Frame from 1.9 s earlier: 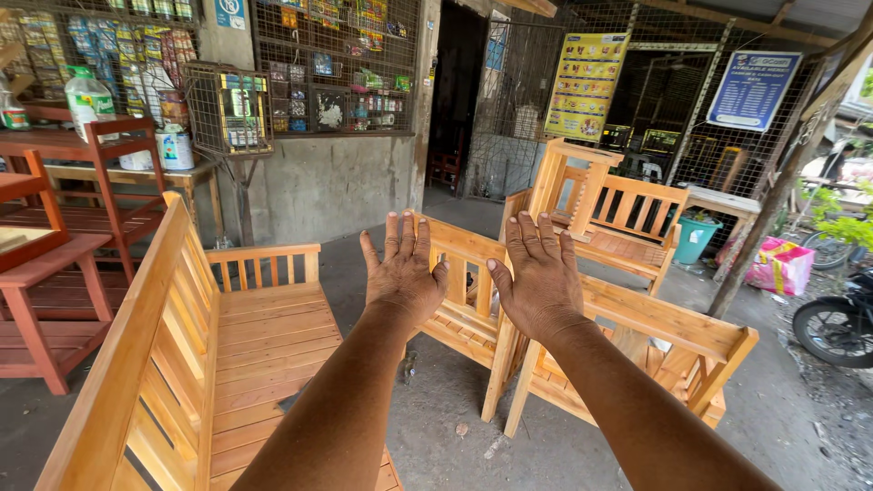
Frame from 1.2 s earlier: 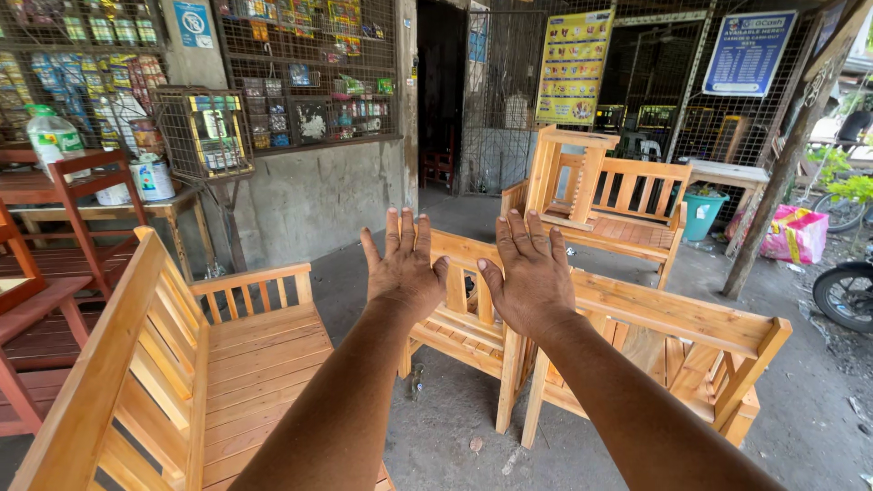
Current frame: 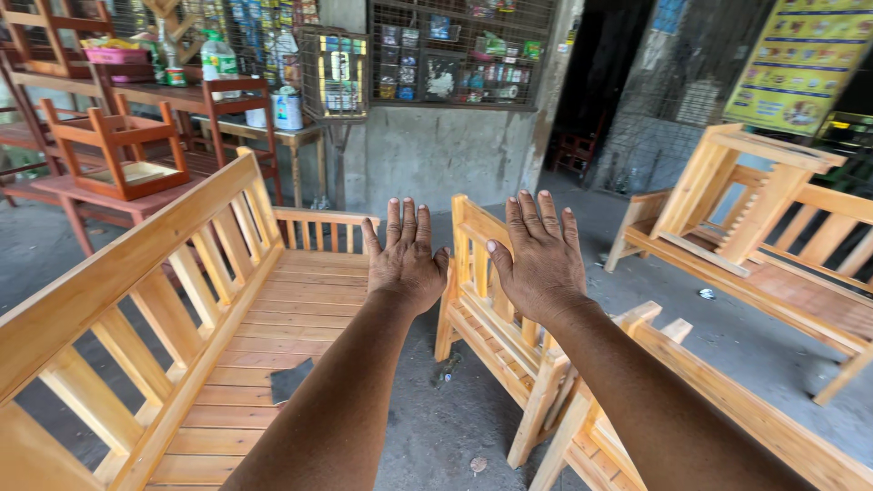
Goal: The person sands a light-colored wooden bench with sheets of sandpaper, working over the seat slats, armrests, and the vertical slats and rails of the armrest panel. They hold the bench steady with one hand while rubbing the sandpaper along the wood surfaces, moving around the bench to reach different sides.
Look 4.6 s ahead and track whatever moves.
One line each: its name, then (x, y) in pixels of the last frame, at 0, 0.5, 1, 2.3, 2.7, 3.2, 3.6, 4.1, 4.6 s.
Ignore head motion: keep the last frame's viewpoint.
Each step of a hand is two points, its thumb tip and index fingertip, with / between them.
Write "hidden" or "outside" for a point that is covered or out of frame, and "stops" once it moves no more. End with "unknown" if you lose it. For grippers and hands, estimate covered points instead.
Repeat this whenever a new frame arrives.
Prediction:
dark gray sandpaper sheet: (291, 382) (291, 382) (291, 382) (291, 382) (291, 382) (282, 404) (297, 384) (269, 400) (196, 469)
left hand: (460, 236)/(430, 186) (423, 167)/(399, 131) (381, 169)/(360, 139) (279, 355)/(255, 343) (306, 418)/(285, 413) (292, 427)/(293, 434) (272, 427)/(262, 434) (284, 437)/(275, 431) outside
right hand: (493, 241)/(516, 198) (441, 181)/(458, 147) (398, 185)/(410, 157) (295, 330)/(298, 310) (309, 399)/(311, 379) (306, 422)/(317, 411) (319, 397)/(322, 386) (290, 399)/(299, 377) outside/(186, 481)

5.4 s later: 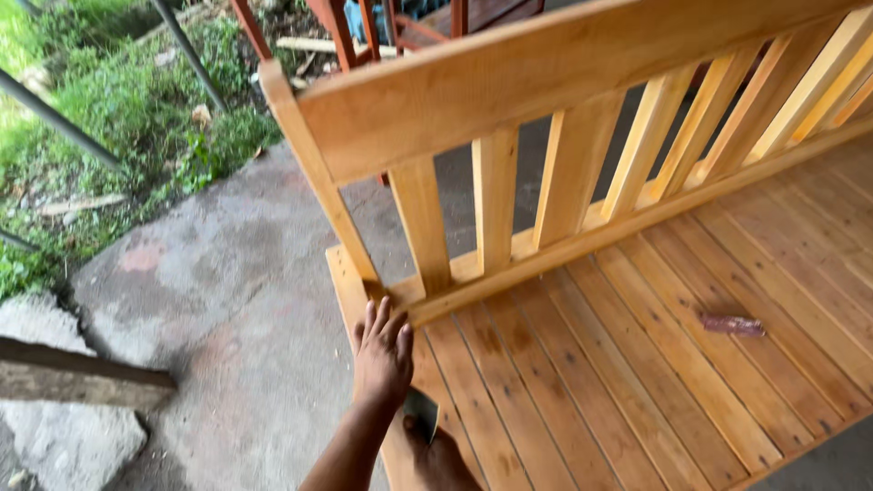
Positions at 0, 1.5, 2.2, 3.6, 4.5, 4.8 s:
dark gray sandpaper sheet: (420, 415) (410, 327) (451, 420) (420, 370) outside outside
left hand: (410, 326)/(407, 312) (422, 299)/(426, 272) (423, 291)/(433, 274) (447, 300)/(468, 298) (469, 386)/(452, 389) (464, 371)/(436, 374)
right hand: (406, 414)/(414, 392) (424, 342)/(415, 341) (473, 414)/(479, 418) (422, 397)/(441, 365) outside/(524, 485) outside

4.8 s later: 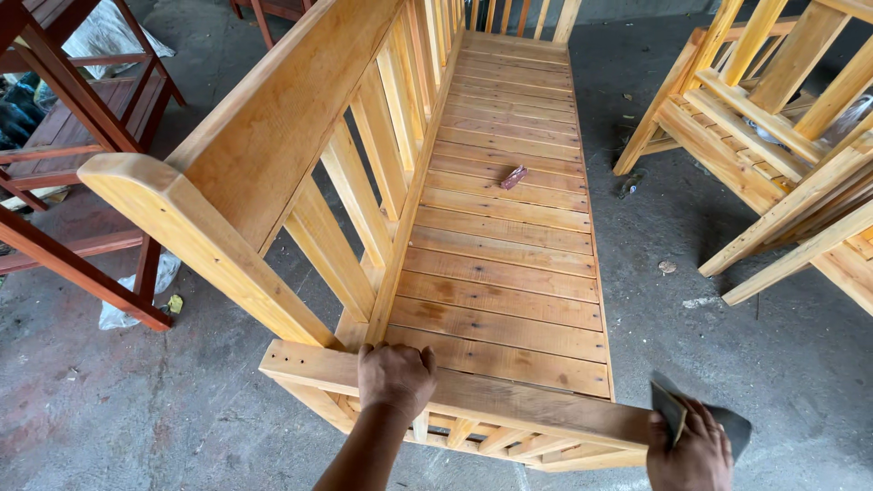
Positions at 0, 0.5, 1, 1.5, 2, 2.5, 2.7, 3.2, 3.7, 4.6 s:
dark gray sandpaper sheet: (698, 420) (557, 383) (490, 383) (390, 396) (328, 371) (362, 358) (363, 340) (261, 303) (271, 302) (276, 287)
left hand: (432, 345)/(415, 375) (500, 386)/(486, 329) (467, 376)/(466, 354) (417, 429)/(440, 379) (366, 404)/(376, 355) (396, 385)/(386, 339) (407, 361)/(390, 331) (292, 320)/(264, 294) (271, 330)/(303, 326) (273, 308)/(309, 307)
right hand: (639, 402)/(648, 379) (557, 377)/(562, 388) (574, 309)/(554, 311) (537, 356)/(523, 347) (482, 340)/(477, 338) (445, 325)/(458, 348) (448, 315)/(467, 339) (418, 317)/(433, 322) (357, 315)/(381, 309) (337, 310)/(364, 308)

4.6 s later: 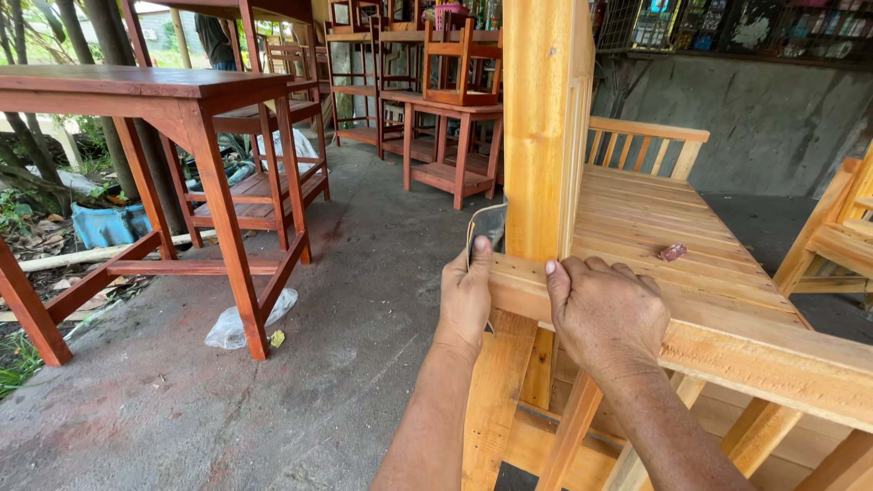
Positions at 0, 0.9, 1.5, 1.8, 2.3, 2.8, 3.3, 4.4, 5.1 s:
dark gray sandpaper sheet: (484, 235) (475, 282) (471, 295) (480, 327) (482, 296) (458, 293) (456, 320) (473, 318) (452, 334)
left hand: (479, 252)/(503, 274) (492, 312)/(477, 258) (495, 329)/(467, 266) (508, 346)/(488, 283) (492, 298)/(468, 247) (465, 282)/(486, 286) (457, 312)/(465, 321) (495, 351)/(461, 297) (448, 315)/(467, 336)

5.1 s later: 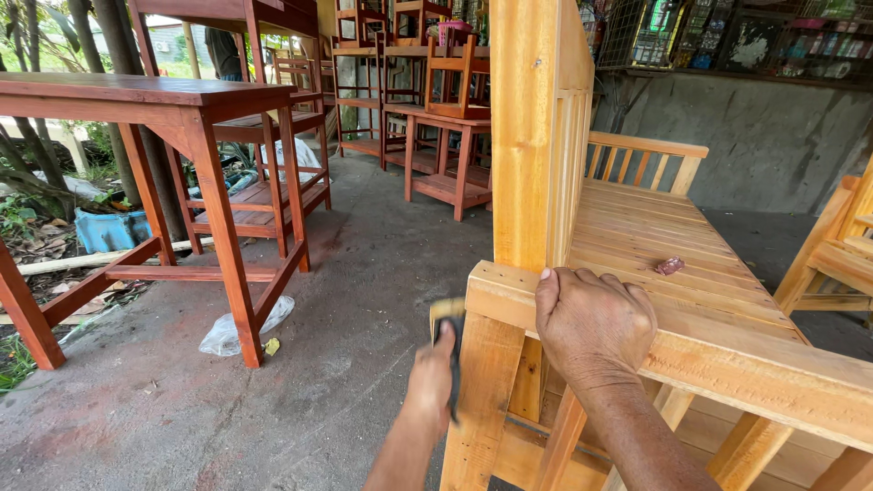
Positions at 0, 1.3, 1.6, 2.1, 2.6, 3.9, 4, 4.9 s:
dark gray sandpaper sheet: (447, 344) (449, 388) (446, 419) (441, 442) (434, 458) outside outside outside
left hand: (443, 324)/(463, 347) (462, 367)/(473, 384) (455, 382)/(466, 385) (453, 394)/(468, 398) (447, 414)/(461, 421) (440, 469)/outside (437, 475)/outside outside
right hand: (550, 270)/(561, 290) (540, 280)/(555, 282) (512, 308)/(545, 282) (521, 318)/(549, 287) (494, 405)/(522, 353) (487, 425)/(536, 405) stops

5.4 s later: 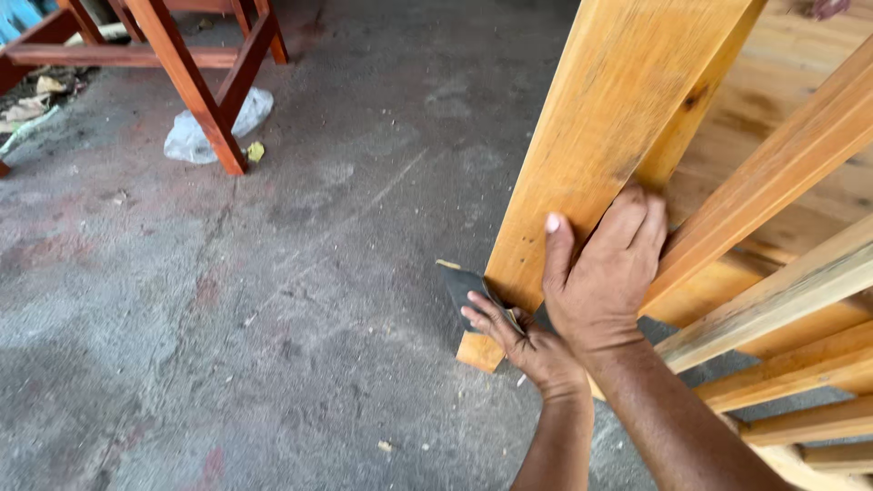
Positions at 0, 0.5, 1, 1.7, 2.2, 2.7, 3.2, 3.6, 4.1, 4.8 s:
dark gray sandpaper sheet: (475, 300) (462, 338) (470, 310) (498, 262) (473, 242) (503, 213) (567, 214) (553, 235) (543, 247) (556, 219)
left hand: (512, 302)/(461, 275) (461, 312)/(461, 302) (472, 300)/(452, 276) (519, 250)/(489, 212) (491, 208)/(489, 195) (552, 190)/(515, 133) (668, 207)/(636, 124) (617, 233)/(622, 150) (588, 263)/(606, 187) (583, 272)/(598, 199)
right hand: (552, 216)/(624, 178) (552, 216)/(630, 175) (547, 218)/(622, 180) (587, 206)/(594, 189) (670, 182)/(645, 171) (762, 146)/(749, 179) (775, 145)/(717, 138) (737, 164)/(673, 160) (731, 187)/(648, 207) (744, 199)/(648, 214)

